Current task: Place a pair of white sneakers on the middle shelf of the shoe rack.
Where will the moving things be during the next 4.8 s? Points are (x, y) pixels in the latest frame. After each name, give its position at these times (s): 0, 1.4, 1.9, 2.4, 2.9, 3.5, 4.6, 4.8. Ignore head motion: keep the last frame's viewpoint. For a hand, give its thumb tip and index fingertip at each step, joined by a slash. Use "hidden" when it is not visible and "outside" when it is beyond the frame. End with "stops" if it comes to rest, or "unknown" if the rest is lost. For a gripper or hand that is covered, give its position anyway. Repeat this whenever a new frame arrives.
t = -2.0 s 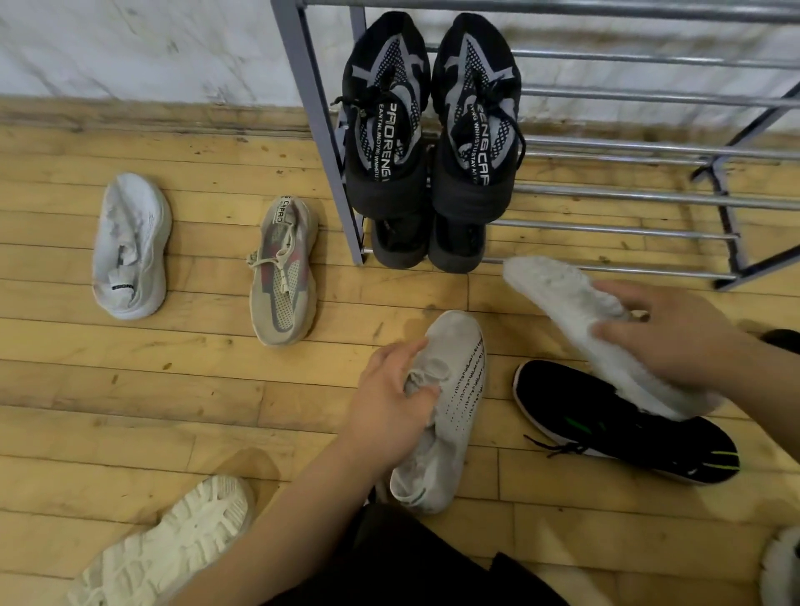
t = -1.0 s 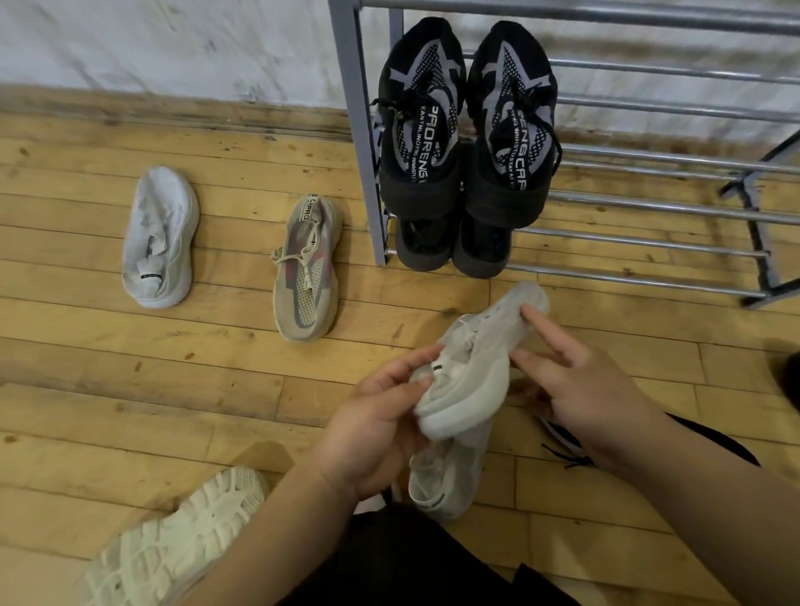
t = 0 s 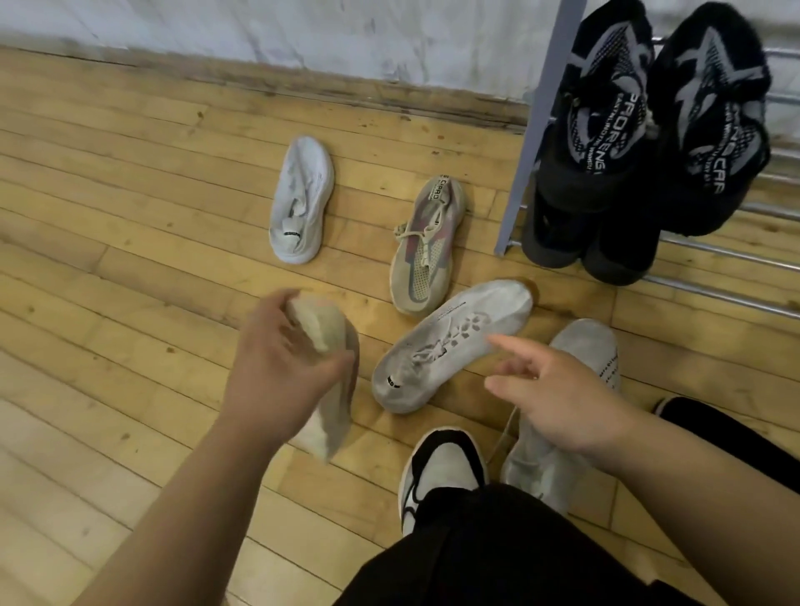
white sneaker: (452, 342) (452, 342) (475, 323) (450, 351) (454, 341) (474, 364) hidden hidden
white sneaker: (301, 200) (301, 200) (301, 200) (301, 200) (303, 205) (359, 293) (764, 12) hidden
beige sneaker with pink and grey panels: (322, 372) (346, 351) (345, 372) stops
left hand: (352, 353)/(299, 289) (391, 391)/(391, 363) (454, 363)/(429, 308) (354, 283)/(331, 253) (317, 277)/(309, 256) (411, 368)/(366, 308) unknown
right hand: (484, 371)/(483, 324) (497, 378)/(507, 330) (497, 364)/(508, 310) (456, 345)/(456, 292) (461, 330)/(472, 292) (480, 352)/(494, 311) unknown

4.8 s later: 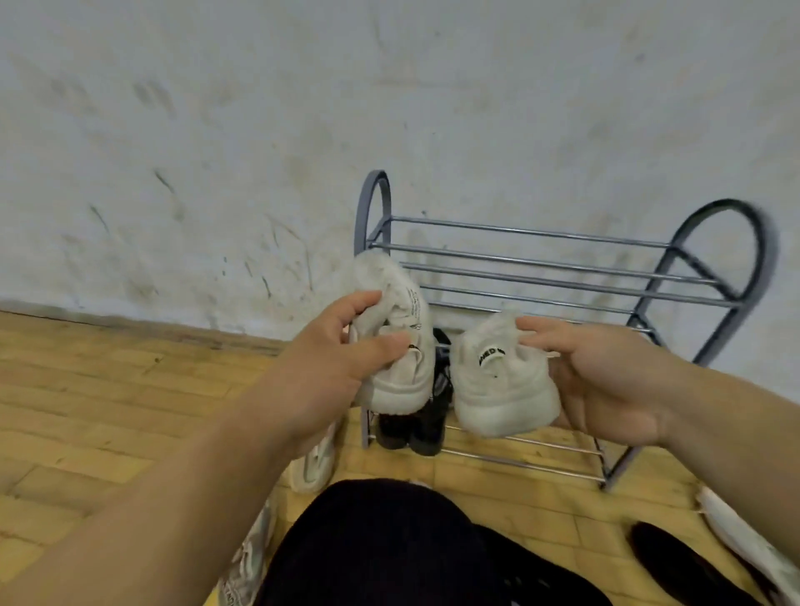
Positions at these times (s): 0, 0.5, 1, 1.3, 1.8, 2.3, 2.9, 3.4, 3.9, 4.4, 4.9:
white sneaker: (501, 376) (649, 310) (640, 293) (659, 298) hidden hidden (612, 282) (591, 363) (511, 479) (534, 468) (530, 419)
white sneaker: (392, 332) (596, 246) (598, 264) (606, 268) (629, 275) (633, 281) (689, 284) (724, 287) (706, 462) (581, 486) (565, 426)
left hand: (414, 338)/(393, 289) (617, 272)/(586, 216) (611, 288)/(577, 242) (621, 284)/(561, 242) (611, 259)/(623, 259) (608, 269)/(635, 279) (600, 288)/(590, 252) (544, 339)/(572, 319) (494, 459)/(514, 439) (523, 475)/(522, 455) (529, 432)/(523, 419)
right hand: (517, 345)/(496, 333) (669, 303)/(668, 256) (663, 264)/(676, 247) (666, 250)/(674, 235) (660, 265)/(674, 231) (685, 292)/(673, 254) (745, 278)/(747, 261) (792, 302)/(780, 277) (742, 430)/(709, 422) (610, 492)/(611, 478) (588, 439)/(585, 427)

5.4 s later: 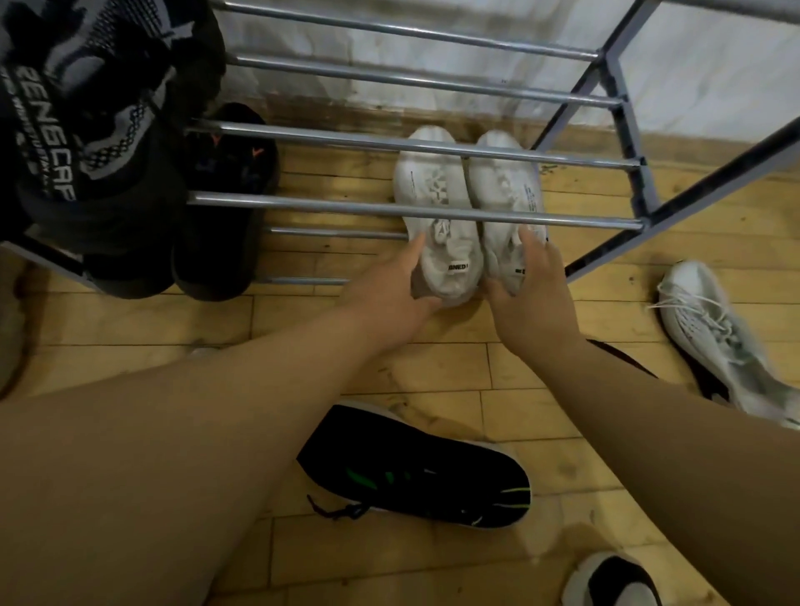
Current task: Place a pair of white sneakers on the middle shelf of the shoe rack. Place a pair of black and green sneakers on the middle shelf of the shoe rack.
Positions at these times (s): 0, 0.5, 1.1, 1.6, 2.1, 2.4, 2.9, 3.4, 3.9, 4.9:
white sneaker: (508, 210) (524, 219) stops
black and green sneaker: (415, 466) (415, 466) (370, 473) (673, 512) hidden hidden hidden outside hidden hidden
left hand: (443, 297)/(419, 222) (384, 386)/(390, 297) (154, 585)/(193, 358) (611, 597)/(657, 318) unknown
right hand: (486, 276)/(519, 229) (428, 419)/(434, 359) (354, 533)/(361, 367) outside/(682, 410) unknown

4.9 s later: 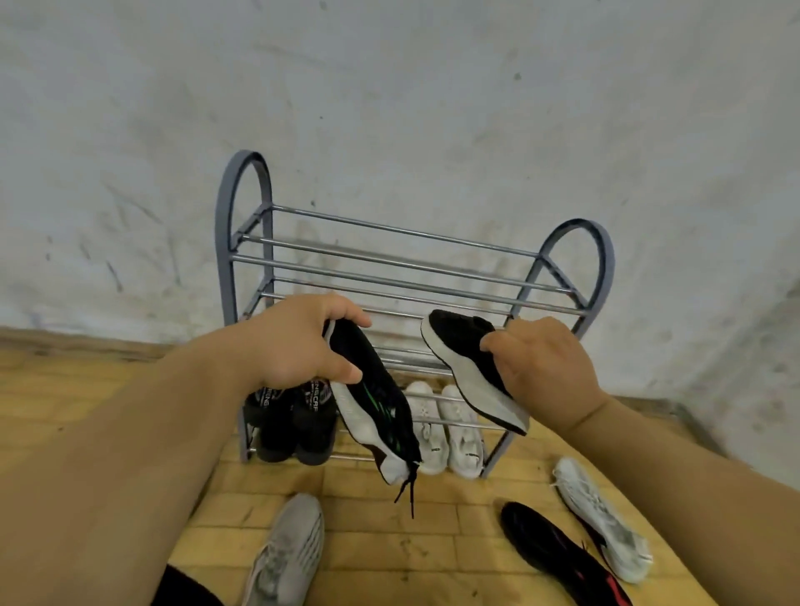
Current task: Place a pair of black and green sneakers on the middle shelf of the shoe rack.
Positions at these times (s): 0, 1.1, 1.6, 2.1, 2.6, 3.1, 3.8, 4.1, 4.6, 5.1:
black and green sneaker: (372, 400) (378, 406) (356, 440) (376, 442) (382, 431) (384, 427) (375, 421) (397, 404) (415, 433) (434, 379)
black and green sneaker: (474, 370) (456, 389) (484, 485) (480, 413) (469, 407) (468, 403) (481, 382) stops
left hand: (359, 374)/(373, 324) (366, 377)/(380, 338) (353, 411)/(373, 376) (368, 410)/(383, 378) (377, 403)/(388, 373) (378, 399)/(390, 369) (364, 393)/(376, 362) (360, 381)/(375, 346) (371, 385)/(369, 337) (364, 397)/(389, 351)
right hand: (497, 342)/(494, 347) (462, 398)/(467, 361) (501, 470)/(482, 465) (500, 406)/(492, 391) (459, 451)/(492, 400) (453, 445)/(481, 396) (451, 428)/(475, 388) (431, 482)/(429, 388) (458, 488)/(443, 407) (424, 407)/(452, 374)

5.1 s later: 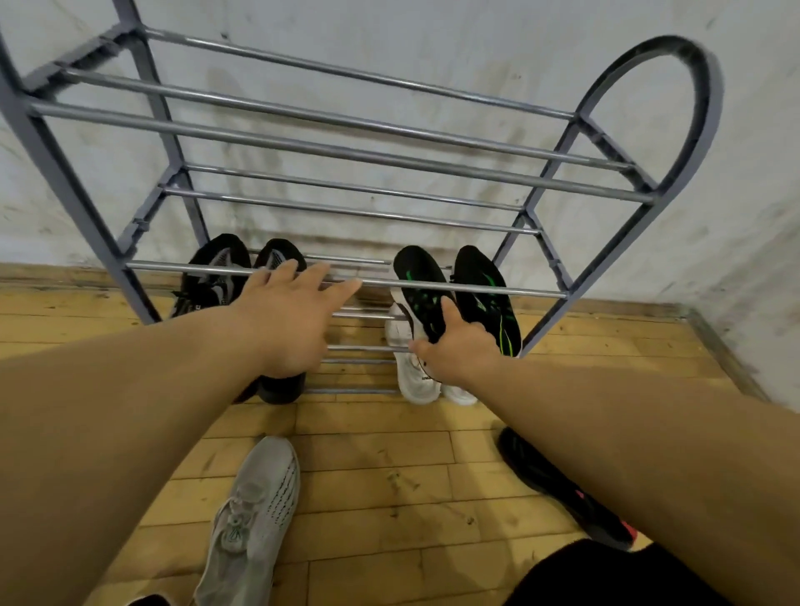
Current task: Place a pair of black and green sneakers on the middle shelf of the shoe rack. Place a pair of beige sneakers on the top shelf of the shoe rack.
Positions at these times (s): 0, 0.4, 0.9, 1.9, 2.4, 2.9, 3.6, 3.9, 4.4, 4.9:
beige sneaker with pink and grey panels: hidden hidden hidden outside outside outside outside (19, 504) (234, 450) (264, 453)
beige sneaker with pink and grey panels: (108, 435) (108, 435) (108, 435) (108, 435) (108, 435) (108, 435) (154, 450) (191, 487) (191, 487) (209, 513)
left hand: (325, 335)/(358, 268) (318, 335)/(350, 265) (315, 337)/(344, 267) (144, 560)/(222, 435) outside/(36, 529) outside (26, 581)/outside (93, 567)/(89, 472) (174, 518)/(152, 433) (192, 521)/(189, 480)
right hand: (412, 338)/(448, 292) (411, 354)/(419, 297) (438, 347)/(440, 297) (404, 487)/(388, 413) (266, 522)/(267, 477) (105, 512)/(126, 462) (217, 439)/(201, 432) (224, 429)/(236, 403) (304, 422)/(296, 412) (332, 424)/(325, 414)

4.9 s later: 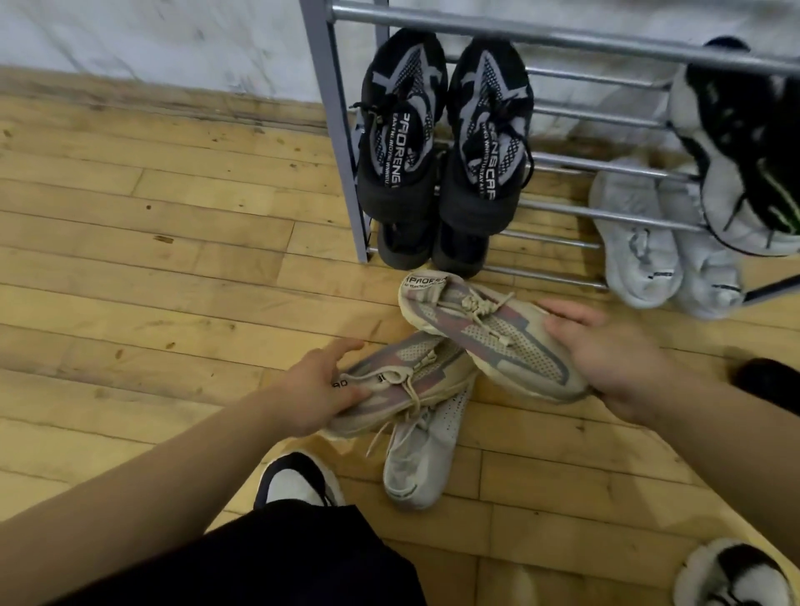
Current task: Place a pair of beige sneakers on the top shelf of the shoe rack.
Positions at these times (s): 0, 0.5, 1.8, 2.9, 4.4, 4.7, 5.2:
beige sneaker with pink and grey panels: (492, 337) outside hidden hidden hidden hidden outside
beige sneaker with pink and grey panels: (398, 384) (385, 414) outside outside outside outside outside
left hand: (376, 385)/(365, 342) (315, 348)/(353, 315) outside outside outside outside outside
right hand: (546, 313)/(531, 299) outside outside outside outside outside outside

